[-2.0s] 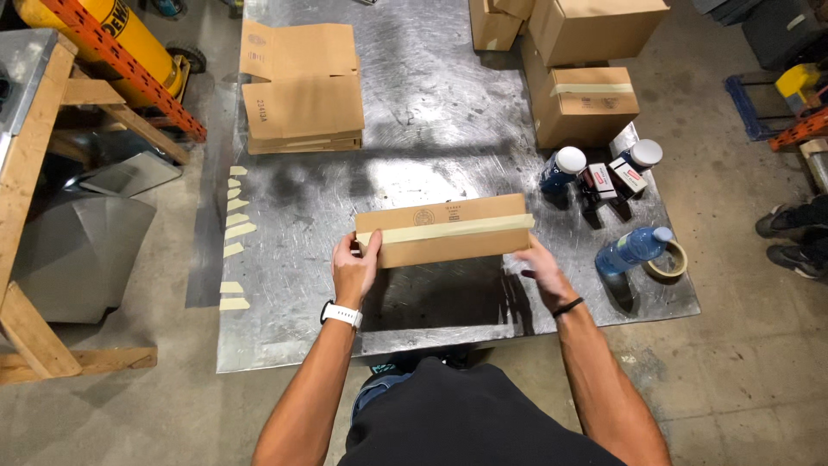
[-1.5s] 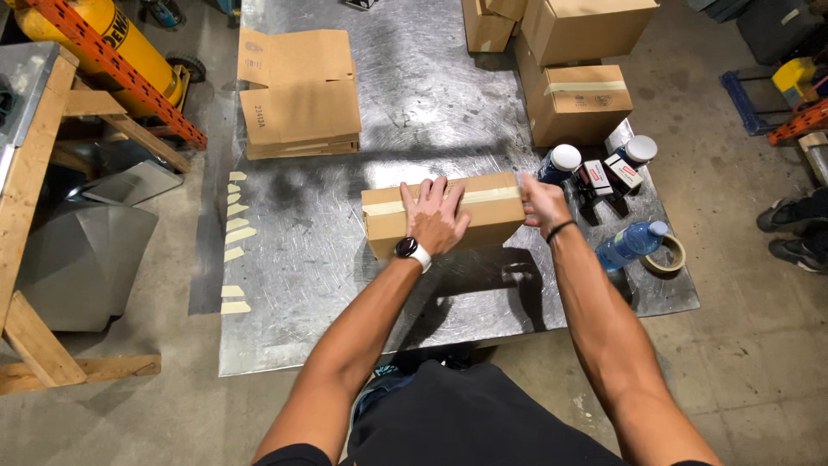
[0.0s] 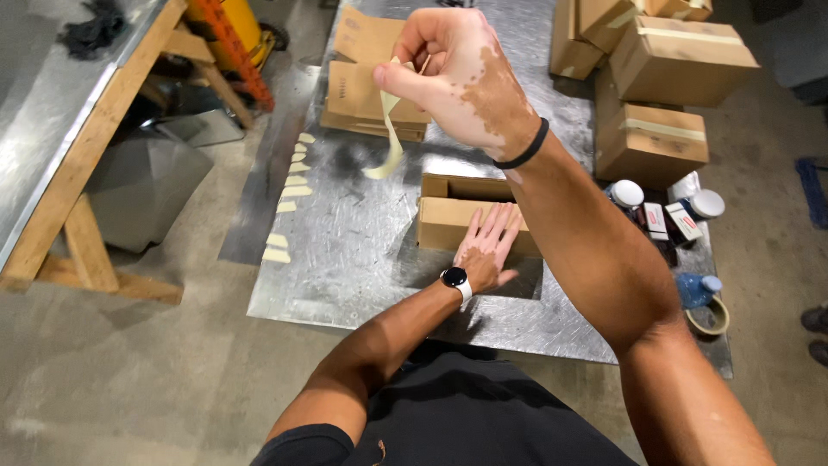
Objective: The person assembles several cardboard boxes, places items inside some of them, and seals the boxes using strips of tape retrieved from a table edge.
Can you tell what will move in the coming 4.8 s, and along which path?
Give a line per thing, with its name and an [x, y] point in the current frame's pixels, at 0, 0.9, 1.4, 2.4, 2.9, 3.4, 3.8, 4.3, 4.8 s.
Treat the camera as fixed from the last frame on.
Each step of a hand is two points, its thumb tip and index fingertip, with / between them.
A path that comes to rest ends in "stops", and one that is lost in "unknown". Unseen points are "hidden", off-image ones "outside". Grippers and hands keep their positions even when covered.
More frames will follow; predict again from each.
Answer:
narrow cardboard box with printed stamps: [472, 217] [494, 212] [494, 212] [494, 212] [494, 212] [492, 212] [509, 219] [507, 229] [517, 212]
strip of masking tape: [391, 136] [198, 273] [251, 270] [276, 274] [263, 269] stops
left hand: [509, 273]/[519, 212] [171, 269]/[191, 264] [249, 265]/[251, 272] [280, 271]/[278, 281] [207, 261]/[228, 279] [424, 173]/[420, 173] [475, 226]/[465, 179] [467, 222]/[448, 202] [429, 204]/[431, 205]
right hand: [379, 69]/[412, 80] [254, 253]/[265, 252] [286, 264]/[293, 267] [292, 270]/[306, 273] [322, 321]/[332, 335] [552, 186]/[557, 196] [535, 231]/[551, 194] [546, 249]/[579, 211] [558, 236]/[624, 199]

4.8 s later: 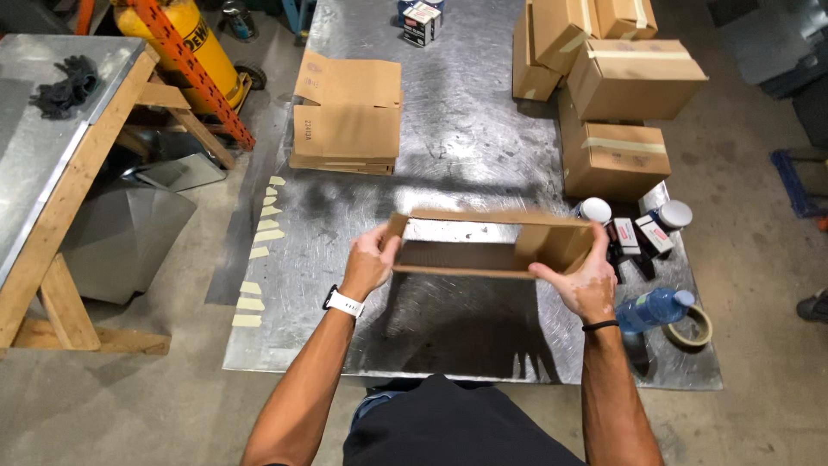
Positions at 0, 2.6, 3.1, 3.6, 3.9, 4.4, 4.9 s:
narrow cardboard box with printed stamps: [489, 245] [344, 112] stops
narrow plain cardboard box: [563, 28] [563, 28] outside outside [445, 184] [448, 293] [449, 289]
strip of masking tape: [585, 18] [585, 18] outside outside [449, 171] [450, 289] [451, 281]
right hand: [526, 270]/[587, 228] [583, 13]/[561, 58] [582, 3]/[552, 47] [526, 48]/[518, 68] [508, 209]/[500, 216] [513, 297]/[518, 301] [502, 293]/[529, 286]

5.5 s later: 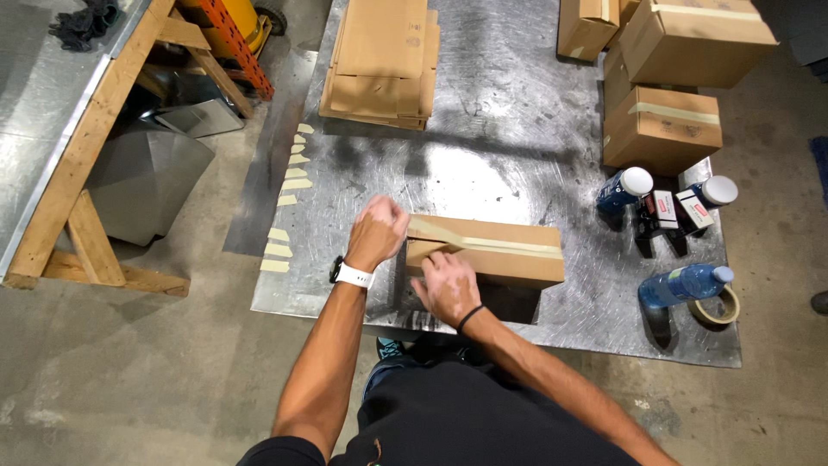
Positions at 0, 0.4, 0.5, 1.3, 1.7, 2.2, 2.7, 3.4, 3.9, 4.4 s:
strip of masking tape: [481, 242] [488, 253] [490, 254] [633, 172] [811, 175] [569, 222] [261, 283] [233, 280] [236, 273] [249, 273]
left hand: [404, 217]/[398, 220] [423, 217]/[420, 219] [426, 216]/[423, 217] [476, 253]/[471, 220] [478, 250]/[476, 215] [556, 235]/[553, 220] [260, 292]/[268, 287] [226, 278]/[227, 281] [238, 278]/[236, 281] [246, 286]/[231, 271]
right hand: [416, 284]/[424, 264] [452, 212]/[467, 211] [444, 217]/[444, 200] [658, 137]/[652, 132] outside [579, 162]/[600, 125] [332, 241]/[334, 241] [290, 281]/[297, 286] [292, 276]/[304, 280] [263, 304]/[264, 283]

